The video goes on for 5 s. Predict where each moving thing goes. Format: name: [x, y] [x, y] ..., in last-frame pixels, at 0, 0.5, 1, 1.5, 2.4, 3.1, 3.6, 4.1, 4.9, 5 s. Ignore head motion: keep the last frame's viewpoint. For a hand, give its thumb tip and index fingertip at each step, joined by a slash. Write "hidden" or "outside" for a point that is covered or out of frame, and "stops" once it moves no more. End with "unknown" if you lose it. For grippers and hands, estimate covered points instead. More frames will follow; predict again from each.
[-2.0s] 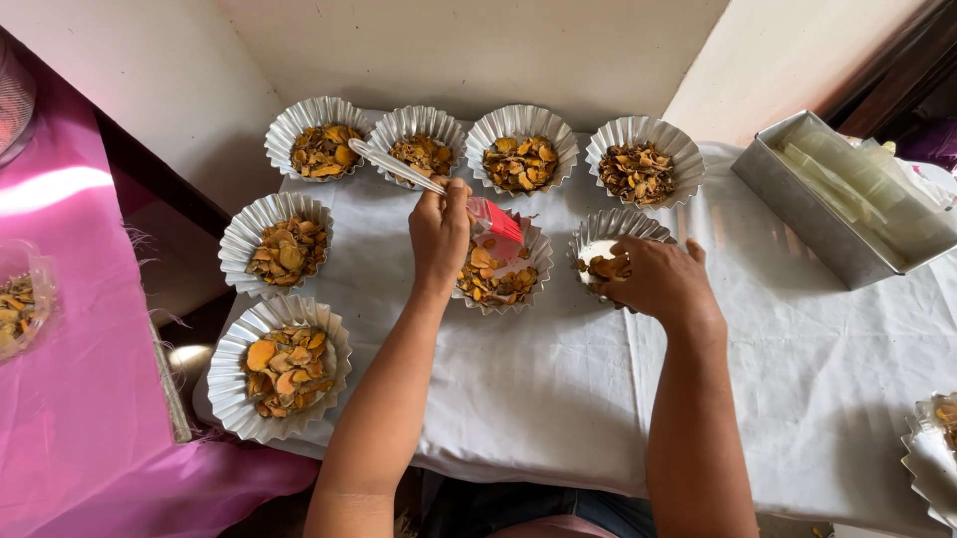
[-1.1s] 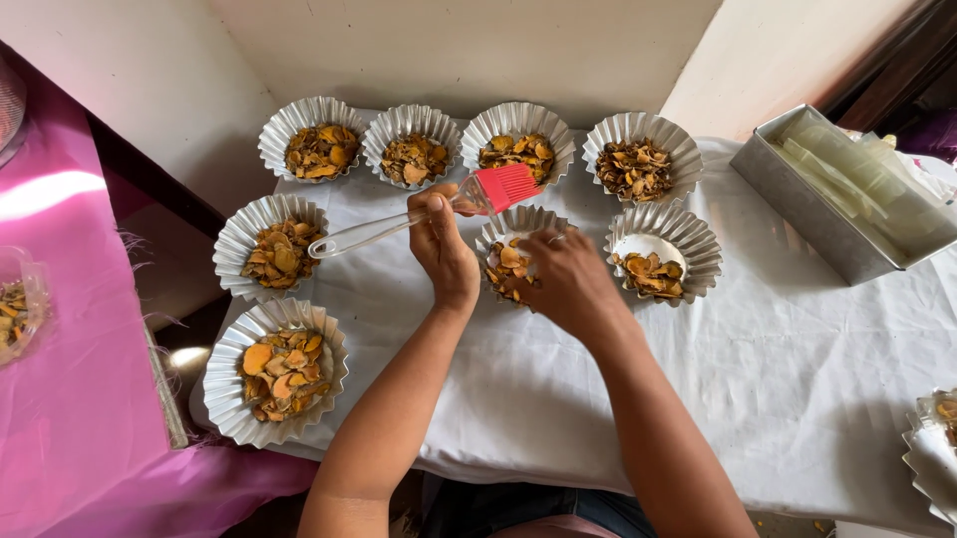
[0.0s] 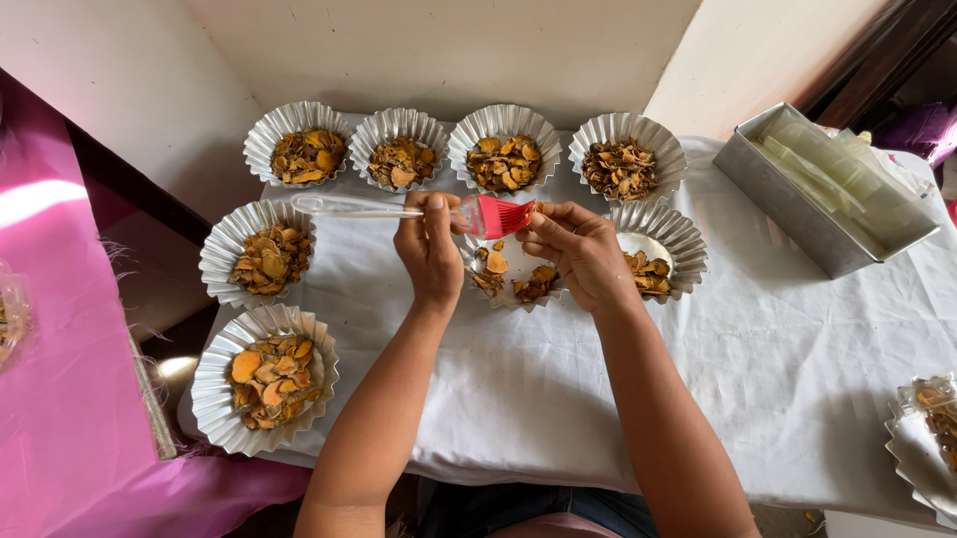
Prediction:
red silicone brush with clear handle: [426, 214] [417, 210] [454, 221] [459, 219] [458, 222] [453, 230] [435, 222] [440, 216] [433, 217] [432, 217]
pinch of dried turmeric slices: [531, 220] [550, 204] [623, 262] hidden hidden hidden hidden hidden hidden hidden
left hand: [434, 197]/[455, 207] [417, 195]/[442, 206] [459, 210]/[476, 207] [464, 212]/[473, 203] [469, 212]/[482, 205] [461, 217]/[479, 221] [448, 212]/[464, 228] [454, 208]/[468, 225] [445, 204]/[462, 217] [444, 204]/[462, 218]
right hand: [534, 218]/[532, 211] [556, 205]/[551, 197] [630, 269]/[629, 263] [620, 251]/[620, 241] [527, 268]/[526, 272] [545, 227]/[544, 222] [548, 226]/[549, 218] [651, 254]/[651, 250] [536, 270]/[527, 265] [537, 260]/[527, 252]

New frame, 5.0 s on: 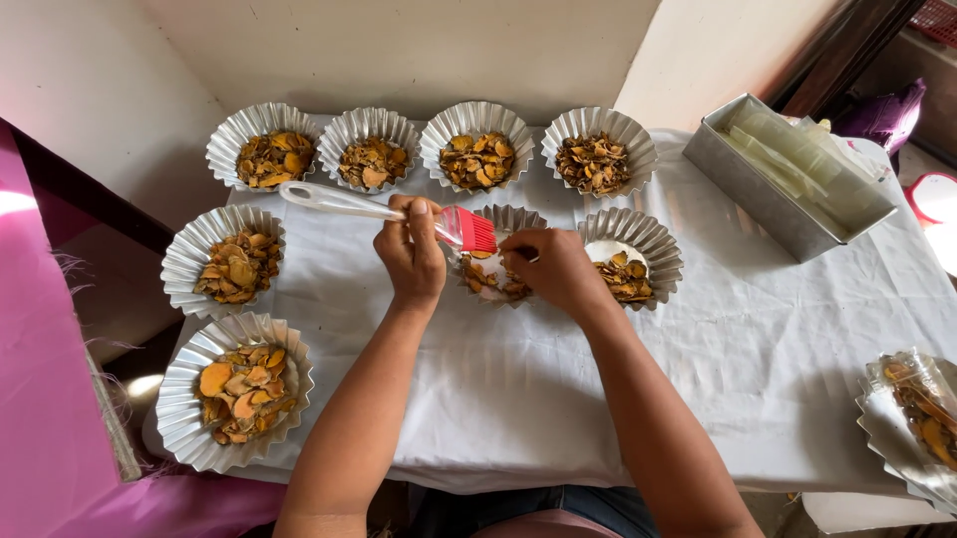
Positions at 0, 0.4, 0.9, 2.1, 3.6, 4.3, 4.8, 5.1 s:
red silicone brush with clear handle: [404, 215] [426, 219] [413, 210] stops
pinch of dried turmeric slices: [504, 254] [532, 224] hidden hidden hidden hidden hidden hidden
left hand: [415, 202]/[435, 215] [445, 207]/[461, 222] [428, 200]/[443, 210] [418, 195]/[438, 201] [399, 186]/[425, 198] [417, 193]/[437, 204] [409, 190]/[429, 199] [399, 189]/[425, 194]
right hand: [513, 256]/[502, 248] [537, 225]/[531, 211] [536, 268]/[525, 260] [495, 261]/[491, 252] [523, 230]/[513, 217] [622, 254]/[616, 251] [516, 257]/[512, 236] [490, 288]/[479, 253]

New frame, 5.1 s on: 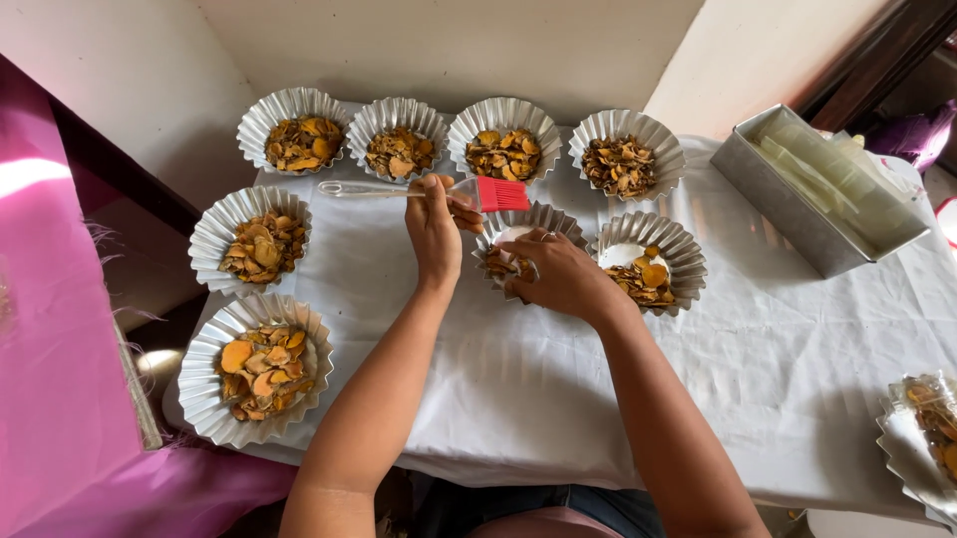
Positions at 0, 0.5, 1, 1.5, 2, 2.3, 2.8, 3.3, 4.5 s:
left hand: [426, 179]/[451, 185] [431, 177]/[454, 186] [438, 179]/[459, 187] [434, 190]/[457, 190] [446, 189]/[465, 203] [450, 189]/[468, 202] [448, 191]/[461, 201] [451, 189]/[466, 201] [437, 195]/[460, 201]
right hand: [510, 282]/[500, 246] [500, 269]/[497, 256] [506, 267]/[501, 260] [536, 229]/[531, 226] [537, 233]/[532, 232] [590, 228]/[593, 218] [583, 237]/[595, 221] [513, 284]/[520, 242] [541, 230]/[542, 211]

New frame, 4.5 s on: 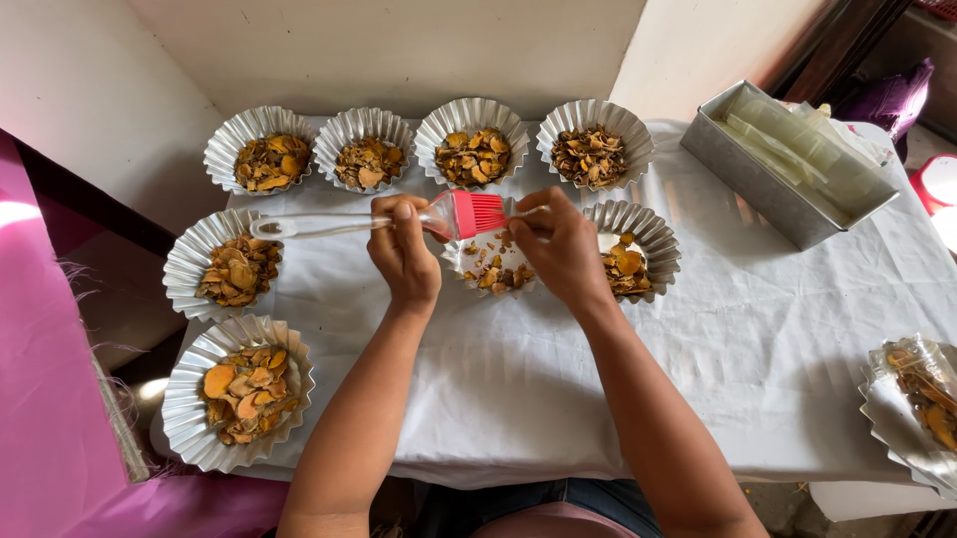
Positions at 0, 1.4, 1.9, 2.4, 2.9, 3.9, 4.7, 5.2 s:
red silicone brush with clear handle: [398, 221] [399, 215] [401, 216] [404, 217] [406, 217] [408, 217] [406, 237] [429, 229]
left hand: [401, 204]/[427, 208] [409, 201]/[430, 204] [412, 203]/[430, 206] [415, 204]/[433, 208] [417, 203]/[433, 209] [418, 204]/[434, 209] [408, 218]/[437, 223] [446, 217]/[461, 228]
right hand: [513, 229]/[512, 209] [482, 270]/[479, 262] [467, 287]/[487, 292] [480, 317]/[484, 309] [464, 329]/[485, 311] [447, 275]/[477, 298] [510, 227]/[518, 230] [527, 217]/[536, 220]

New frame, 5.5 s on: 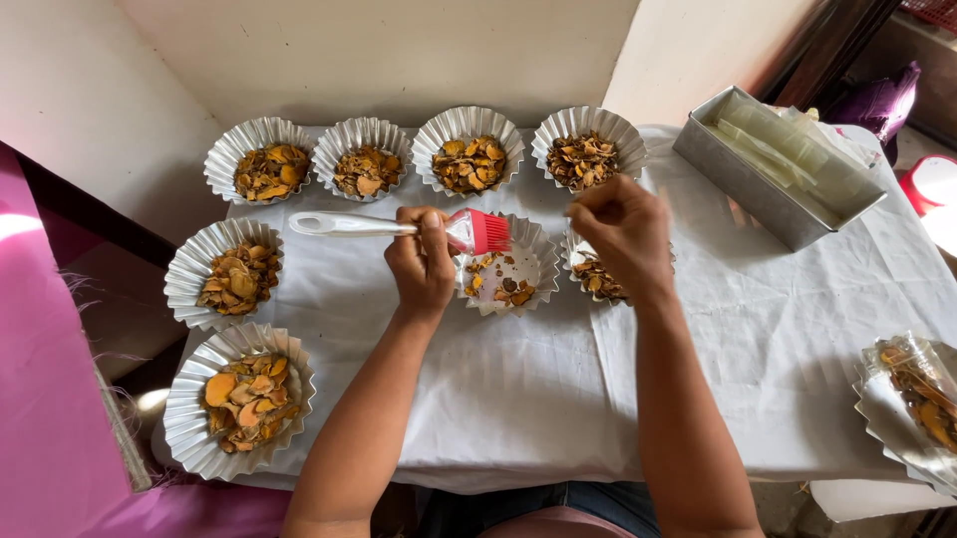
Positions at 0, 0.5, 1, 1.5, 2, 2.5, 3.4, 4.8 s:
red silicone brush with clear handle: [414, 229] [419, 227] [414, 227] [418, 229] [401, 225] [400, 237] [481, 244] [407, 212]
left hand: [431, 215]/[449, 222] [435, 216]/[448, 224] [428, 215]/[443, 221] [434, 215]/[447, 222] [384, 212]/[413, 215] [398, 224]/[427, 220] [503, 235]/[496, 251] [417, 201]/[432, 215]
right hand: [574, 210]/[580, 209] [613, 235]/[613, 227] [502, 304]/[501, 270] [517, 283]/[511, 272] [541, 241]/[533, 217] [532, 241]/[525, 216] [592, 245]/[590, 229] [496, 272]/[503, 269]

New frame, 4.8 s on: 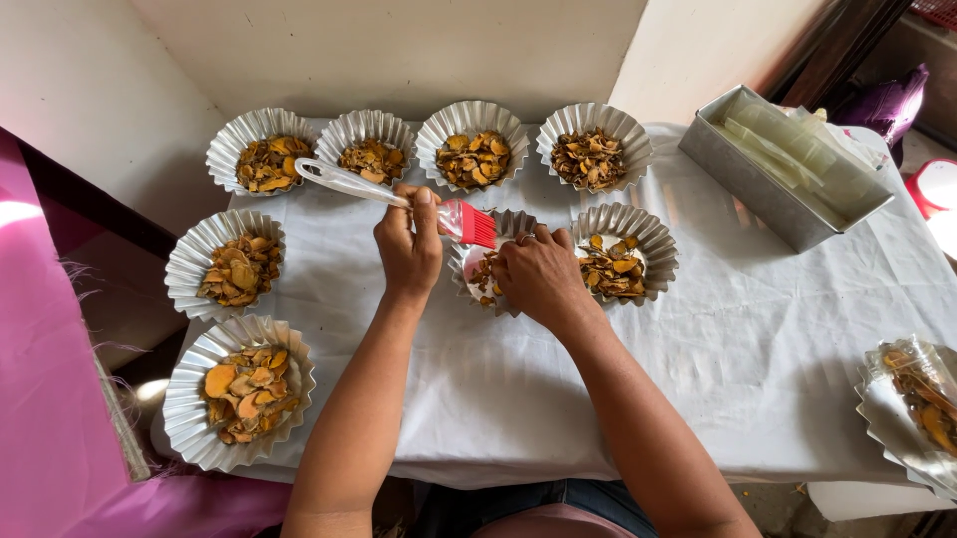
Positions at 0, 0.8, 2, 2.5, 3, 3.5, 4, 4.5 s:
red silicone brush with clear handle: [411, 205] [398, 213] [389, 207] [398, 209] [391, 212] [416, 205] [410, 204] [396, 203]
left hand: [422, 194]/[436, 208] [401, 200]/[428, 211] [398, 195]/[417, 205] [407, 198]/[426, 211] [395, 197]/[419, 208] [427, 195]/[443, 211] [423, 195]/[436, 211] [405, 192]/[424, 204]
right hand: [499, 268]/[506, 264] [507, 237]/[509, 228] [482, 276]/[483, 268] [485, 251]/[485, 239] [502, 214]/[504, 208] [605, 264]/[617, 254] [829, 176]/[797, 211] [504, 287]/[494, 253]

